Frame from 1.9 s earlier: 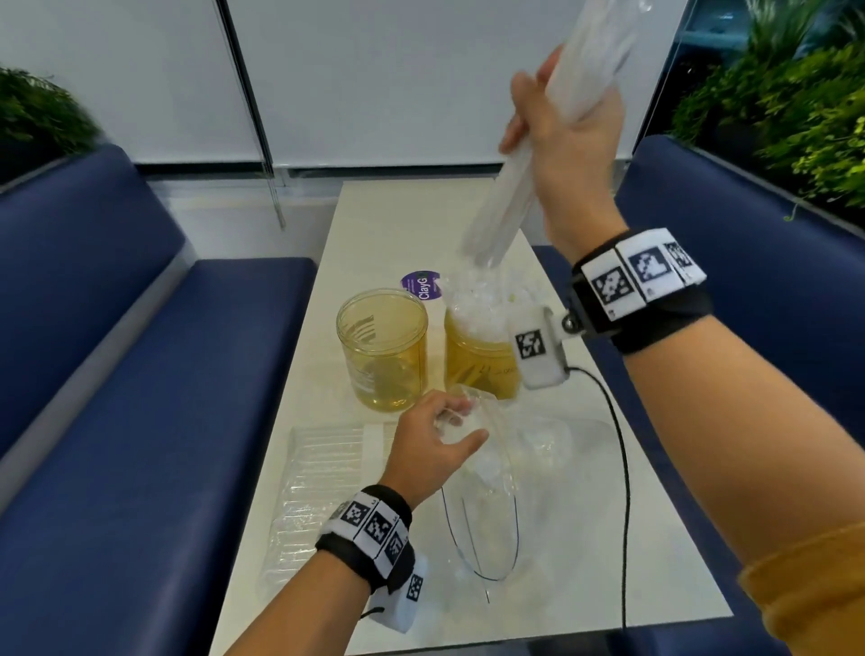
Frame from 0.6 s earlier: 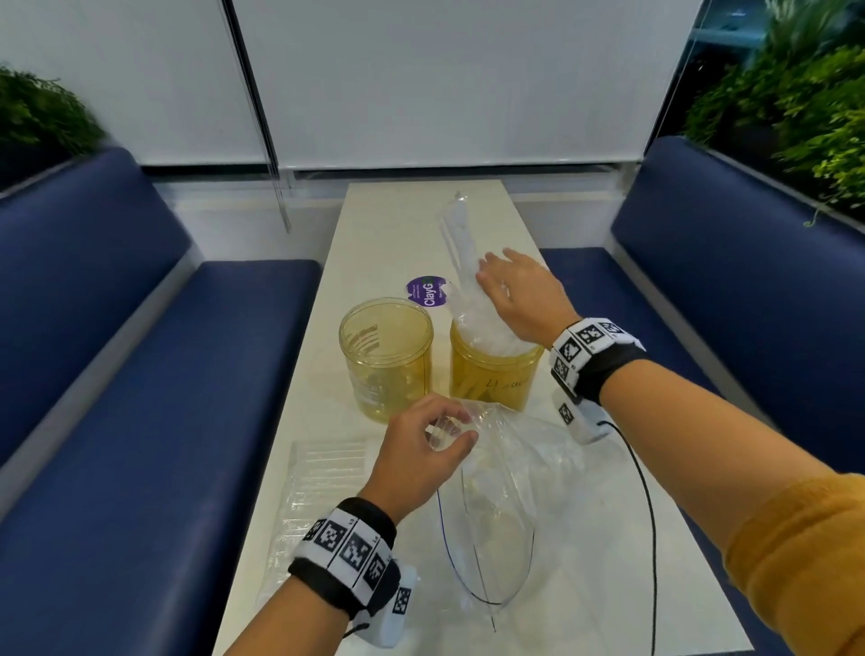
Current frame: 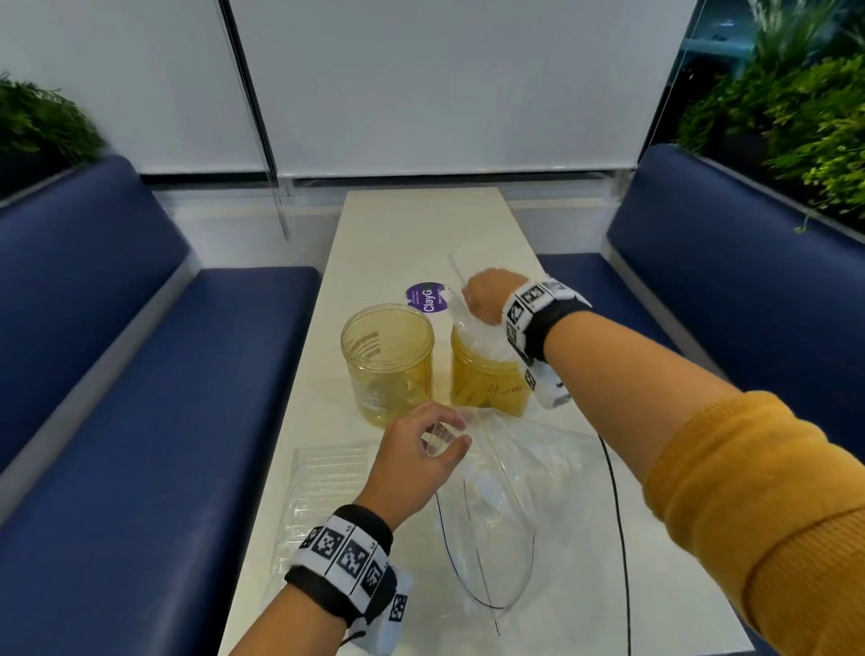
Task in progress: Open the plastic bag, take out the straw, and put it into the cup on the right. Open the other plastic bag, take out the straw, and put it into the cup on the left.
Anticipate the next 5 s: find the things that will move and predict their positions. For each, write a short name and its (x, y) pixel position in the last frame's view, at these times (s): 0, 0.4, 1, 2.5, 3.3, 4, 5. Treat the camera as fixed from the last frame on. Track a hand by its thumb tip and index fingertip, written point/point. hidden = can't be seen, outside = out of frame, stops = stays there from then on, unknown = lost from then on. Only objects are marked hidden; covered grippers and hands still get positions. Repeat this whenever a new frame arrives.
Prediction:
clear zip bag: (506, 503) (508, 502) (502, 501) (508, 504) (501, 504) (512, 502) (534, 564)
clear zip bag with white label: (331, 500) (331, 500) (331, 500) (331, 500) (331, 500) (331, 500) (386, 543)
left hand: (469, 437)/(464, 431) (469, 434)/(466, 432) (463, 432)/(461, 433) (464, 422)/(464, 435) (457, 422)/(456, 434) (457, 418)/(451, 395) (399, 581)/(397, 465)
right hand: (468, 286)/(484, 297) (446, 283)/(461, 297) (475, 292)/(494, 269) (475, 273)/(498, 242) (512, 285)/(514, 304) (555, 343)/(525, 321) (527, 514)/(529, 494)

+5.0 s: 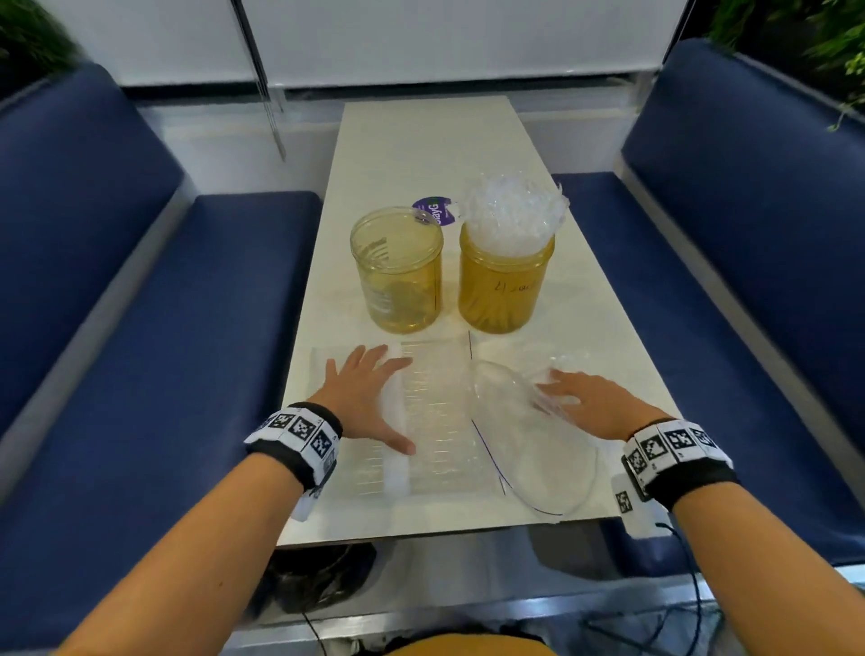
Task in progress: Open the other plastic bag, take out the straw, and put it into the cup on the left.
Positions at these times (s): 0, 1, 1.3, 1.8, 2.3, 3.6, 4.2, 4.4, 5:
clear zip bag: (538, 436) (477, 433) (477, 438) (488, 438) stops
clear zip bag with white label: (403, 417) (382, 305) (450, 317) (447, 348) (437, 368) (447, 376) (435, 371) (424, 376) (413, 379)
left hand: (415, 452)/(409, 360) (298, 292)/(307, 313) (380, 304)/(389, 315) (427, 334)/(434, 323) (441, 296)/(423, 328) (407, 291)/(384, 291) (360, 325)/(383, 268) (347, 331)/(369, 272) (364, 326)/(357, 280)
right hand: (532, 397)/(534, 385) (482, 408)/(492, 390) (456, 399)/(468, 385) (446, 277)/(457, 248) (450, 279)/(446, 302) (517, 271)/(533, 287) (448, 255)/(432, 241) (375, 330)/(398, 286) (361, 283)/(387, 278)

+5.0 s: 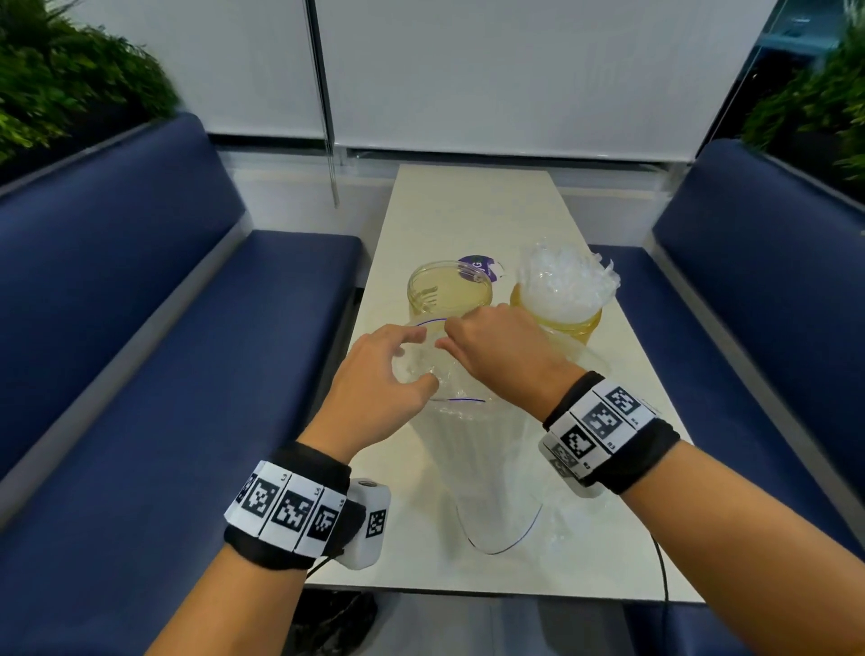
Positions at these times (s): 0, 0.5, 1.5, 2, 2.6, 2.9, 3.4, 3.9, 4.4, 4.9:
clear zip bag with white label: (476, 430) (489, 439) (462, 442) (456, 443) (429, 433) (405, 428) (413, 422) (447, 397) (449, 440) (452, 432)
thin bundle of clear wrapped straws: hidden (454, 337) (409, 314) (415, 205) (484, 163) (451, 229) (453, 289) stops
left hand: (433, 374)/(429, 331) (521, 347)/(472, 320) (457, 345)/(435, 332) (450, 354)/(418, 351) (373, 397)/(356, 383) (353, 400)/(338, 383) (367, 381)/(354, 364) (368, 334)/(392, 321) (382, 336)/(417, 309) (405, 369)/(403, 315)
right hand: (434, 334)/(455, 331) (400, 255)/(425, 272) (374, 278)/(389, 294) (387, 86)/(396, 121) (489, 60)/(495, 80) (442, 163)/(452, 174) (439, 248)/(458, 234) (438, 198)/(442, 216) (384, 373)/(412, 334) (412, 334)/(419, 326)

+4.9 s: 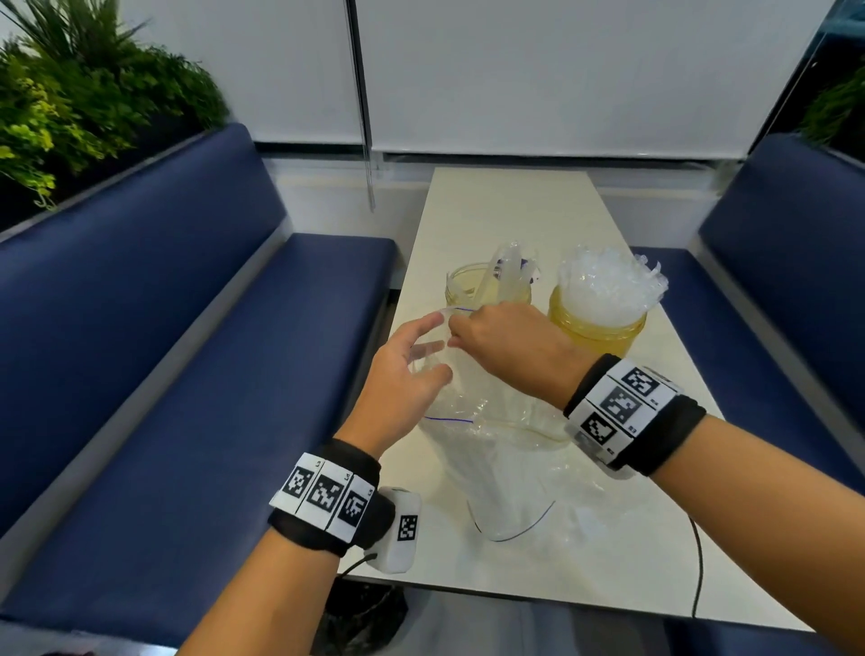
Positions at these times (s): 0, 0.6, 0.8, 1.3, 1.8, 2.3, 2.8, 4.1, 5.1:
clear zip bag with white label: (493, 433) (495, 419) (496, 426) (480, 432) (464, 444) (452, 426) (447, 411) (471, 428) (463, 440)
bundle of clear wrapped straws: hidden (443, 335) (439, 332) (429, 331) (457, 228) (516, 202) (489, 288) stops
left hand: (447, 369)/(445, 315) (506, 341)/(454, 314) (480, 332)/(450, 320) (454, 316)/(452, 325) (479, 371)/(426, 349) (428, 371)/(407, 344) (425, 350)/(415, 335) (397, 346)/(432, 309) (424, 354)/(424, 315)
right hand: (455, 335)/(460, 327) (408, 301)/(427, 292) (406, 284)/(421, 252) (395, 329)/(407, 331) (433, 150)/(431, 184) (506, 131)/(510, 137) (469, 253)/(483, 253) (483, 411)/(432, 365) (421, 319)/(413, 308)

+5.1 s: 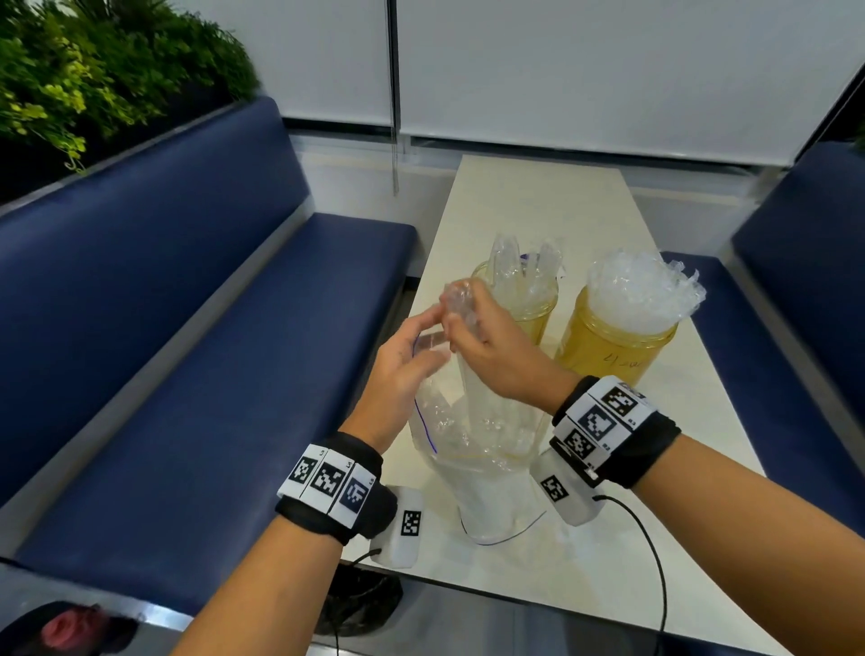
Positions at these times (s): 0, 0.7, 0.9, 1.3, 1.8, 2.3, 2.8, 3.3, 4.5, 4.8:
clear zip bag with white label: (480, 440) (495, 437) (498, 436) (483, 443) (452, 423) (452, 416) (456, 412) (477, 408) (481, 433) (490, 439)
bundle of clear wrapped straws: (476, 365) (455, 315) (452, 319) (437, 315) (580, 92) (531, 250) (513, 274) hidden hidden hidden
left hand: (447, 348)/(449, 308) (483, 340)/(471, 354) (484, 342)/(474, 352) (477, 345)/(456, 306) (441, 366)/(424, 345) (432, 346)/(428, 332) (440, 336)/(438, 324) (424, 327)/(462, 301) (435, 323)/(456, 309) (504, 393)/(471, 325)
right hand: (446, 312)/(439, 300) (430, 214)/(448, 158) (435, 222)/(405, 217) (403, 304)/(409, 294) (559, 43)/(565, 46) (511, 220)/(516, 221) (504, 214)/(509, 181) (502, 203)/(501, 224) (435, 372)/(437, 356) (440, 280)/(449, 280)

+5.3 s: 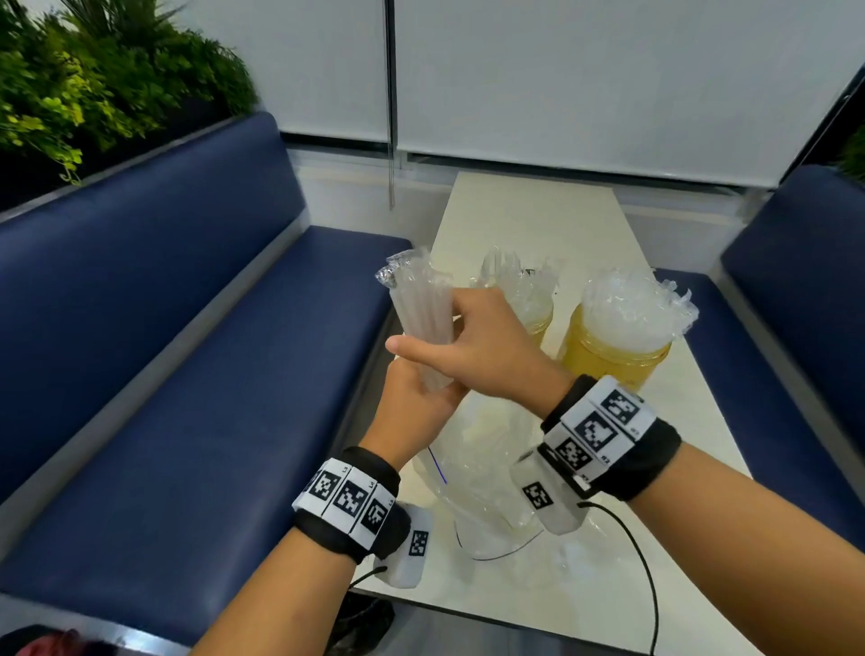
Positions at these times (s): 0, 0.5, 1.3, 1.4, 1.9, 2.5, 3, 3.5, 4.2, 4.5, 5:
clear zip bag with white label: (484, 460) (460, 440) (457, 430) (457, 429) (464, 429) (461, 423) (473, 419) (478, 439) (468, 444) (474, 442) (475, 449)
bundle of clear wrapped straws: (430, 338) (581, 123) (516, 269) (522, 261) (513, 275) hidden hidden hidden hidden hidden hidden
bundle of clear wrapped straws: hidden hidden hidden hidden hidden hidden hidden hidden hidden (460, 388) (437, 334)
left hand: (479, 358)/(484, 332) (449, 388)/(431, 366) (455, 371)/(444, 354) (457, 372)/(447, 354) (462, 372)/(452, 356) (451, 359)/(449, 349) (441, 350)/(464, 336) (438, 334)/(475, 319) (428, 340)/(456, 320) (466, 391)/(456, 345) (469, 356)/(464, 362)
right hand: (388, 344)/(422, 334) (576, 77)/(584, 144) (492, 254)/(531, 268) (495, 248)/(535, 229) (508, 226)/(547, 200) (486, 213)/(487, 201) (510, 250)/(518, 264) (446, 416)/(448, 379) (417, 406)/(427, 394) (433, 339)/(438, 331) (402, 302)/(431, 288)

